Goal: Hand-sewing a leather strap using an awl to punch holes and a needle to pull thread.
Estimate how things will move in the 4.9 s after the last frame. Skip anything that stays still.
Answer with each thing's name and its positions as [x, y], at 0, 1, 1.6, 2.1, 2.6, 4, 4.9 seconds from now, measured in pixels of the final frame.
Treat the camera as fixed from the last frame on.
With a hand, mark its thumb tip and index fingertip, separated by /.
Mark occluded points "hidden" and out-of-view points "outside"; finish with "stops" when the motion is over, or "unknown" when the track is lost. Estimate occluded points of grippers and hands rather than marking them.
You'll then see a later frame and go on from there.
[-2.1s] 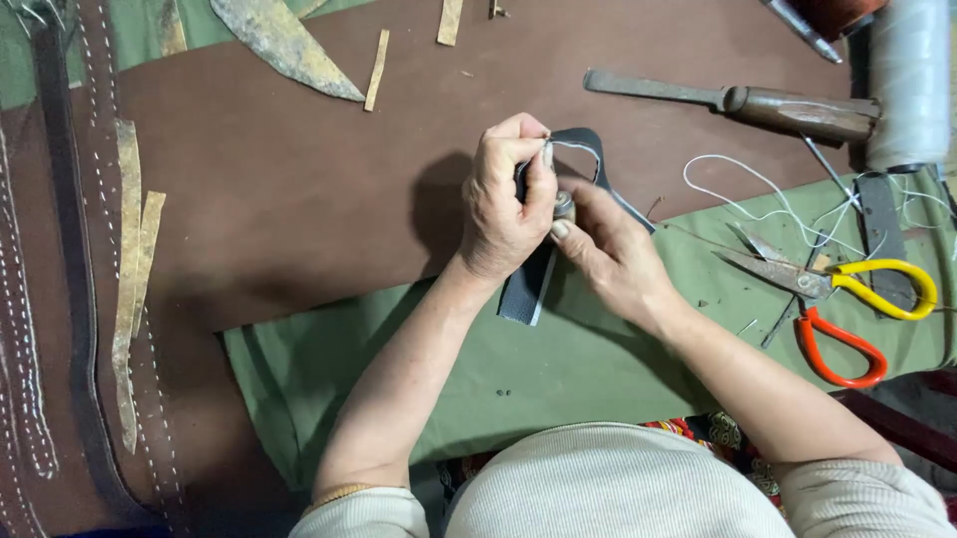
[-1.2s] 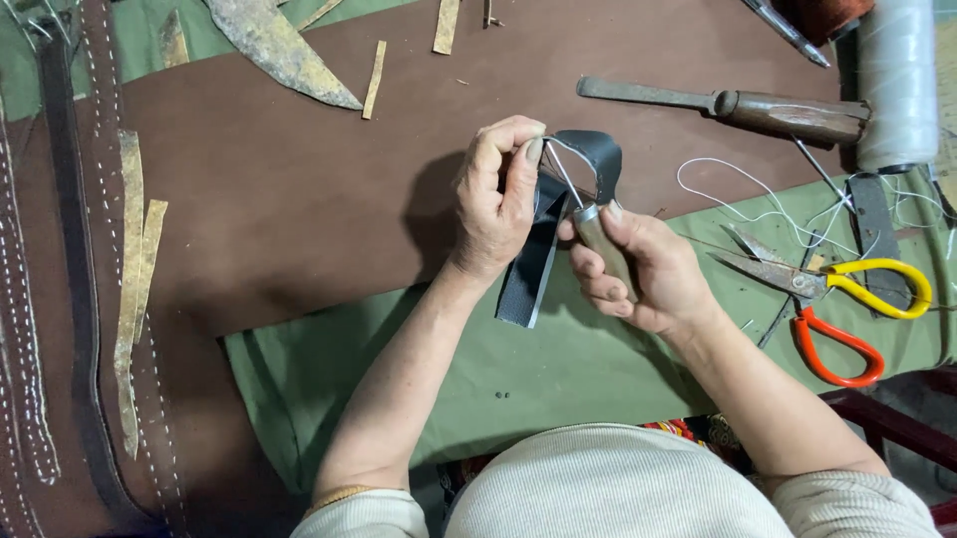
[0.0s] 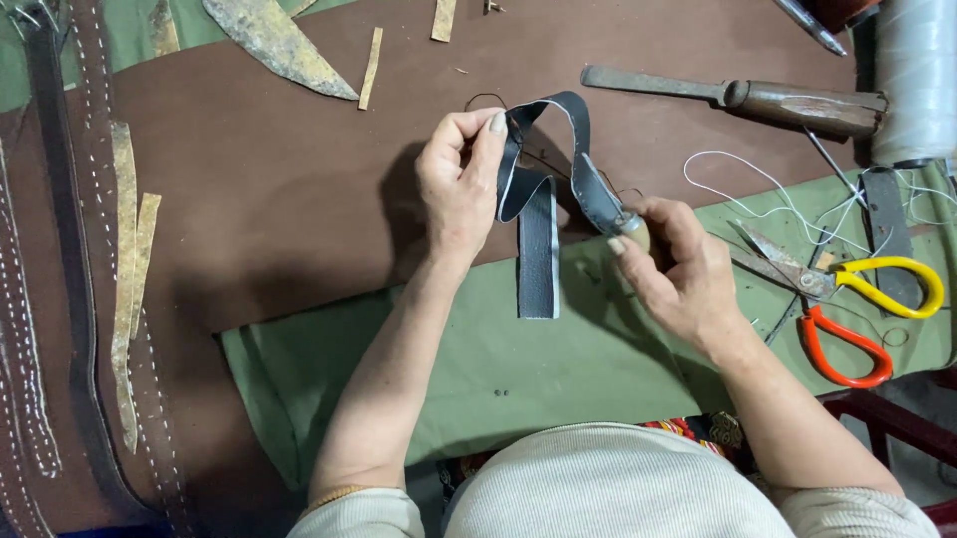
black leather strap: [517, 157] [529, 159] [483, 149] [461, 148] [520, 176] [557, 182] [571, 185]
awl with light wooden handle: [631, 229] [590, 281] [590, 281] [590, 281] [590, 281] [576, 267] [643, 251]
sewing needle with brown thread: hidden [558, 139] hidden hidden hidden [698, 245] [698, 245]
left hand: [495, 117]/[501, 116] [509, 126]/[513, 121] [461, 107]/[467, 113] [438, 101]/[445, 105] [514, 150]/[518, 155] [548, 183]/[549, 171] [559, 186]/[563, 184]
right hand: [618, 245]/[633, 210] [581, 139]/[569, 131] [876, 299]/[889, 302] outside [935, 153]/[934, 97] [592, 259]/[597, 237] [648, 275]/[648, 240]

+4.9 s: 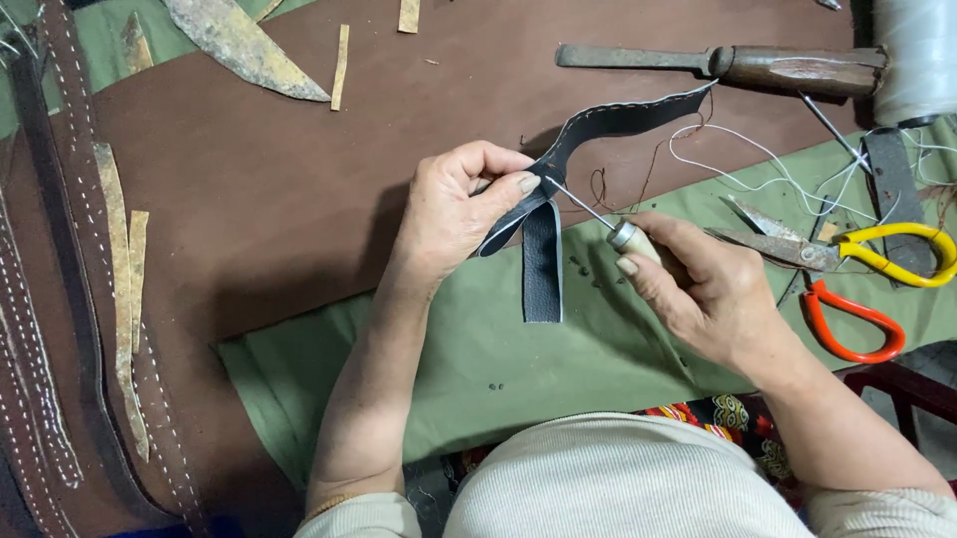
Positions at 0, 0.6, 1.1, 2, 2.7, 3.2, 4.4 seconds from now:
black leather strap: [544, 176] [546, 175] [526, 166] [551, 208] [579, 233] [583, 250] [604, 248]
awl with light wooden handle: [628, 239] [624, 234] [597, 247] [592, 229] hidden hidden hidden
sewing needle with brown thread: [684, 230] [684, 230] [684, 230] [684, 230] [663, 213] [591, 203] [597, 221]
left hand: [532, 179]/[536, 176] [537, 185]/[539, 161] [508, 149]/[511, 144] [534, 185]/[540, 179] [566, 205]/[569, 205] [579, 216]/[580, 221] [583, 243]/[578, 241]
right hand: [631, 265]/[630, 229] [621, 255]/[625, 219] [597, 277]/[594, 232] [584, 250]/[591, 204] [675, 210]/[673, 188] [612, 210]/[589, 204] [613, 202]/[601, 225]

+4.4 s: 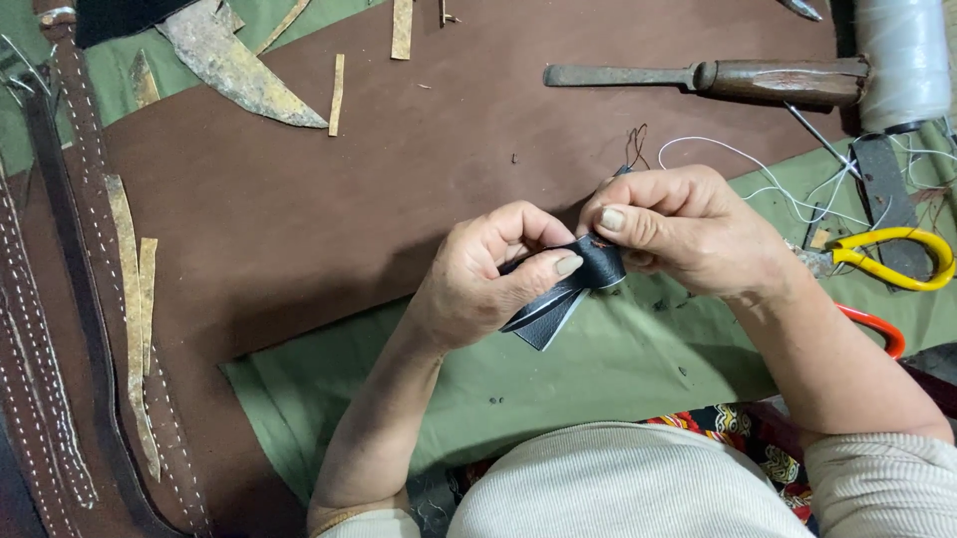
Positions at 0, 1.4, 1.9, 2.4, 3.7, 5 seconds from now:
black leather strap: [592, 265] [598, 272] [603, 278] [604, 282] [609, 281] [612, 298]
sewing needle with brown thread: [588, 236] [586, 243] [591, 251] [595, 251] [600, 249] [602, 269]
left hand: [570, 260]/[566, 258] [578, 264]/[575, 260] [584, 269]/[573, 275] [587, 274]/[585, 275] [587, 273]/[586, 270] [591, 283]/[596, 274]
right hand: [599, 219]/[589, 242] [610, 243]/[588, 242] [613, 253]/[592, 251] [620, 253]/[598, 252] [622, 254]/[596, 248] [618, 265]/[590, 272]

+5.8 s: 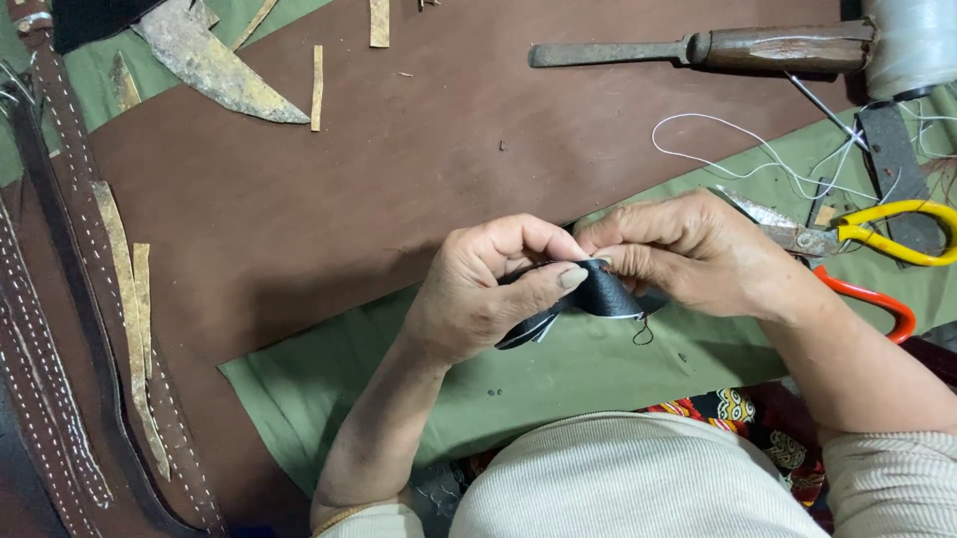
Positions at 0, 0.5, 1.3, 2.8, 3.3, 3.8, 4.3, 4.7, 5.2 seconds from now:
black leather strap: [601, 291] [601, 291] [611, 291] [609, 289] [616, 290] [617, 287] [612, 281] [603, 268] [593, 254]
sewing needle with brown thread: [591, 259] [589, 258] [596, 258] [605, 250] [609, 253] [612, 254] [611, 247] [606, 225] [604, 205]
left hand: [576, 275]/[580, 269] [574, 274]/[573, 273] [579, 278]/[580, 276] [586, 272]/[584, 280] [597, 273]/[598, 279] [609, 272]/[604, 270] [605, 268]/[603, 263] [580, 256]/[586, 252] [583, 221]/[589, 222]
right hand: [595, 260]/[568, 266] [596, 259]/[566, 260] [617, 260]/[604, 259] [627, 252]/[611, 259] [623, 250]/[617, 258] [624, 238]/[621, 257] [623, 227]/[616, 249] [614, 213]/[614, 238] [610, 209]/[601, 207]

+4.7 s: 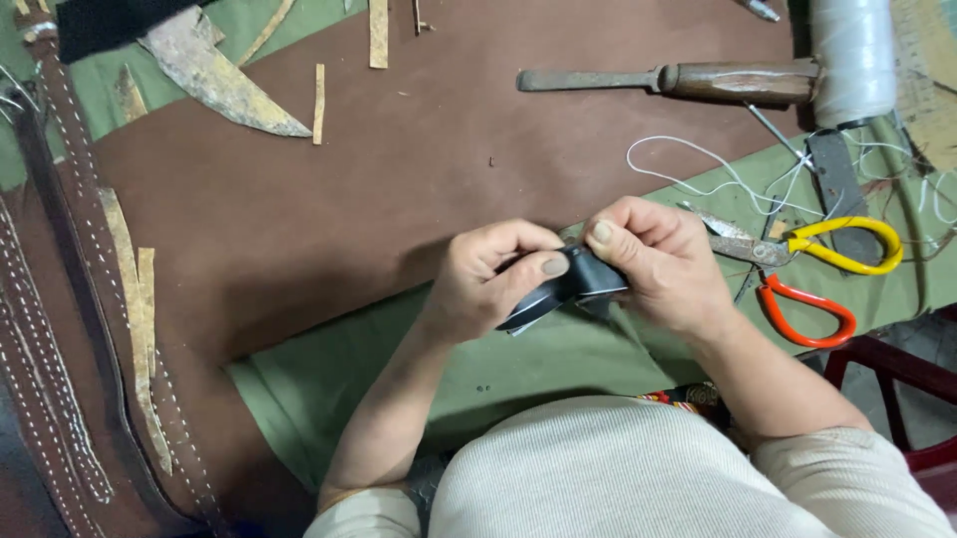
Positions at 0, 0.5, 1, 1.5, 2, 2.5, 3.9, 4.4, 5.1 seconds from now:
black leather strap: [580, 276] [571, 265] [583, 256] [574, 240] [566, 244] [567, 243] [570, 245] [575, 237] [570, 256]
sewing needle with brown thread: [583, 239] [581, 223] [579, 221] [604, 201] [586, 199] [576, 201] [566, 210] [607, 192] [575, 198]
left hand: [561, 266]/[566, 262] [563, 236]/[569, 236] [567, 239]/[570, 234] [559, 231]/[559, 236] [554, 226]/[559, 226] [558, 222]/[560, 224] [558, 230]/[560, 229] [568, 213]/[567, 218] [585, 218]/[589, 214]
right hand: [590, 230]/[590, 251] [586, 226]/[579, 223] [583, 214]/[584, 225] [621, 213]/[619, 191] [603, 191]/[596, 194] [583, 211]/[582, 211] [566, 213]/[559, 210] [633, 202]/[623, 182] [586, 201]/[577, 196]

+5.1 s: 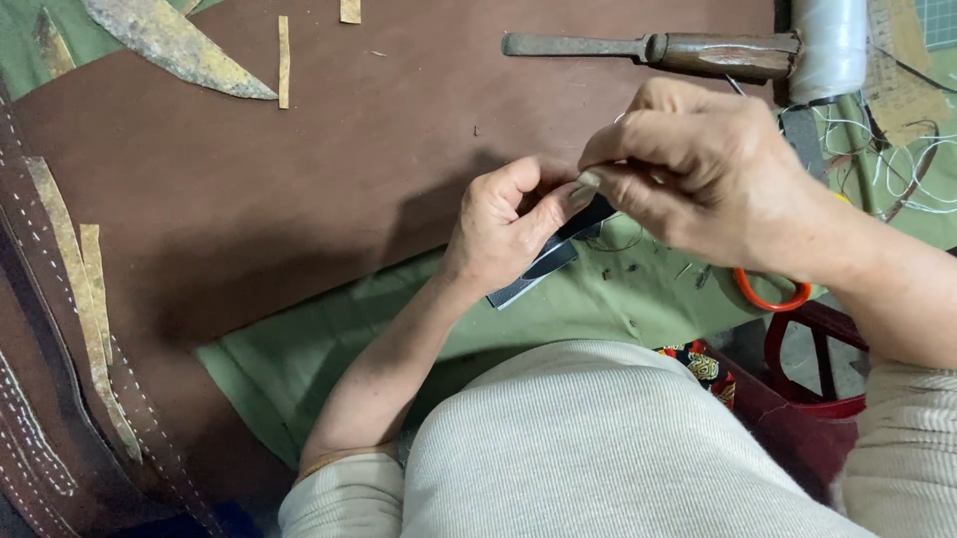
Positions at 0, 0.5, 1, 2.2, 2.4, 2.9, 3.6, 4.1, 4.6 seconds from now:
black leather strap: [568, 232] [569, 220] [574, 219] [567, 208] [554, 192] [524, 188] [538, 187] [543, 204] [545, 196]
awl with light wooden handle: hidden hidden hidden hidden hidden [546, 193] [584, 232] [591, 248] [577, 229]
sewing needle with brown thread: [580, 173] [615, 197] [608, 157] hidden hidden hidden hidden hidden hidden
left hand: [585, 193]/[587, 188] [571, 192]/[570, 197] [571, 197]/[569, 202] [553, 198]/[548, 194] [537, 181]/[529, 180] [507, 156]/[505, 163] [516, 165]/[518, 174] [532, 186]/[532, 193] [512, 182]/[513, 179]
right hand: [591, 177]/[582, 171] [623, 205]/[618, 191] [620, 157]/[626, 157] outside [576, 71]/[582, 81] [543, 191]/[527, 170] [589, 216]/[556, 235] [600, 236]/[571, 276] [579, 234]/[572, 240]

